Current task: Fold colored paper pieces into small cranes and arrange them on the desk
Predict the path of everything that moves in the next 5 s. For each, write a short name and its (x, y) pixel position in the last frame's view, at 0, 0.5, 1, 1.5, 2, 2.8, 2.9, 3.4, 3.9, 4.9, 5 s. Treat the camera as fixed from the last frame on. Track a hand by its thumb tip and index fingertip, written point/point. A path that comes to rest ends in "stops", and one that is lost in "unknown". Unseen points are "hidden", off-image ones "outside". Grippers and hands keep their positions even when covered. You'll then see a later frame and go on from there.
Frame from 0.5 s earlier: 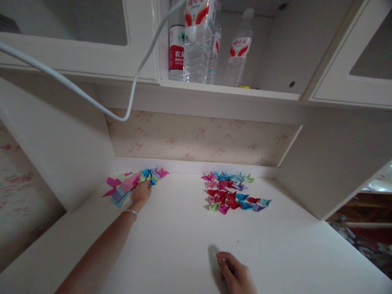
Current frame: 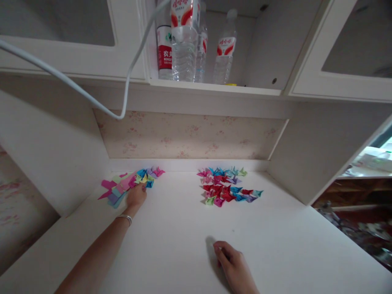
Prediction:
blue paper crane: (149, 183) (171, 208) (181, 225) (181, 221) (180, 218) (180, 217) (181, 217) (181, 217) (190, 218) (230, 204) (230, 203)
left hand: (145, 188)/(147, 185) (164, 208)/(165, 206) (176, 219)/(175, 217) (178, 220)/(178, 219) (174, 217)/(175, 217) (174, 217)/(175, 217) (174, 217)/(175, 217) (174, 218)/(175, 214) (183, 220)/(183, 221) (227, 201)/(225, 205) (226, 201)/(224, 204)
right hand: (216, 245)/(213, 249) (196, 218)/(194, 213) (190, 216)/(186, 221) (191, 214)/(186, 215) (188, 217)/(185, 218) (188, 217)/(185, 219) (188, 217)/(185, 218) (189, 217)/(186, 221) (198, 214)/(194, 218) (208, 227)/(205, 237) (208, 226)/(204, 237)

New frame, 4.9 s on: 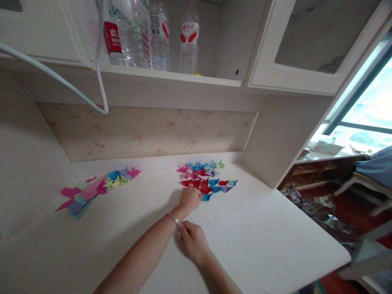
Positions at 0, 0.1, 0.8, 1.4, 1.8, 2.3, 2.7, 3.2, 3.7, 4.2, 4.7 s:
pink paper crane: (134, 172) (134, 172) (134, 172) (134, 172) (134, 172) (134, 172) (136, 178) (134, 216) (136, 219) (138, 222) (138, 223)
left hand: (202, 195)/(200, 199) (201, 195)/(200, 198) (189, 199)/(188, 201) (133, 226)/(121, 241) (135, 226)/(123, 243) (135, 225)/(125, 240) (133, 221)/(130, 234) (132, 226)/(137, 222) (132, 225)/(138, 225) (134, 228)/(141, 228) (135, 229)/(141, 229)
right hand: (181, 224)/(178, 234) (181, 223)/(178, 234) (181, 225)/(180, 236) (155, 218)/(155, 227) (138, 182)/(138, 179) (133, 175)/(137, 170) (139, 180)/(141, 173) (133, 230)/(141, 212) (152, 217)/(152, 212) (145, 223)/(143, 222) (143, 226)/(143, 224)

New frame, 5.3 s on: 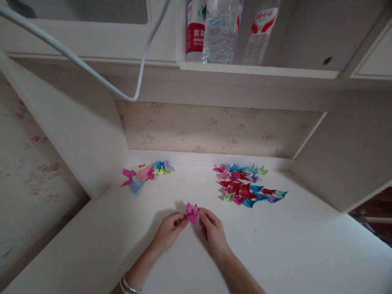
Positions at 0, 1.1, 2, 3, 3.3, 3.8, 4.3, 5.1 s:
pink paper crane: (192, 214) (209, 218) (268, 176) stops
light green paper crane: (156, 170) (156, 170) (156, 170) (156, 170) (156, 170) (156, 170) (156, 172) (189, 207)
left hand: (189, 219)/(192, 220) (194, 226)/(194, 227) (191, 217)/(190, 225) (189, 215)/(190, 224) (184, 211)/(187, 215) (153, 176)/(153, 174) (152, 172)/(153, 173) (177, 203)/(178, 206)
right hand: (201, 211)/(195, 210) (213, 212)/(209, 216) (271, 172)/(270, 172) unknown

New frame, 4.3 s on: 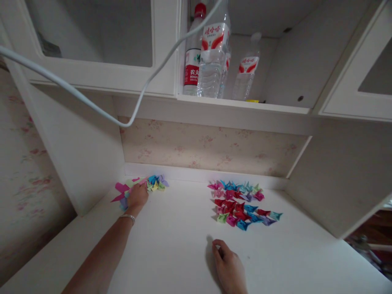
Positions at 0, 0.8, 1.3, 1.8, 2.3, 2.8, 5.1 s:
light green paper crane: (149, 187) (180, 229) (191, 234) (191, 234) (190, 233) (192, 233) (253, 225)
left hand: (145, 188)/(146, 189) (167, 224)/(168, 228) (184, 233)/(185, 233) unknown
right hand: (215, 246)/(211, 246) (206, 238)/(202, 230) (199, 235)/(194, 235) stops

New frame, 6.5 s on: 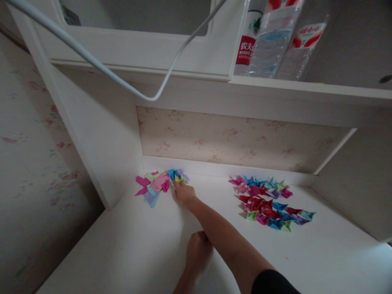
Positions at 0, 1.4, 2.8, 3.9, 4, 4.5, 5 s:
yellow paper crane: (178, 181) (227, 235) (229, 234) (235, 236) (253, 239) (338, 235) (325, 227)
right hand: (176, 191)/(174, 183) (240, 236)/(236, 227) (239, 233)/(234, 231) (243, 234)/(239, 236) (258, 233)/(253, 235) (339, 233)/(333, 231) (327, 225)/(322, 225)

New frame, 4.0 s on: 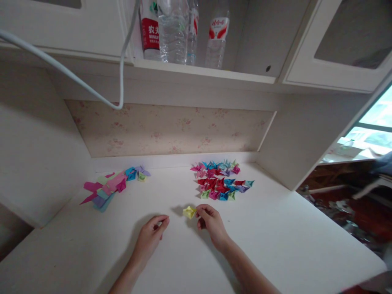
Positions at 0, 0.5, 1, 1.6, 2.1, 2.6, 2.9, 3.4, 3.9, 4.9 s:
yellow paper crane: (189, 212) (257, 192) (252, 189) stops
magenta paper crane: (121, 186) (121, 186) (121, 186) (121, 186) (121, 186) (121, 186) (121, 185) (127, 185) (168, 215) (177, 219)
left hand: (169, 218)/(169, 217) (171, 220)/(170, 221) (170, 220)/(170, 220) (169, 222)/(173, 223) (165, 227)/(169, 228) (120, 201)/(122, 201) (120, 193)/(122, 190) (120, 190)/(123, 184) (157, 215)/(158, 210) (166, 221)/(166, 215)
right hand: (199, 207)/(198, 210) (262, 191)/(260, 191) (257, 188)/(256, 189) unknown

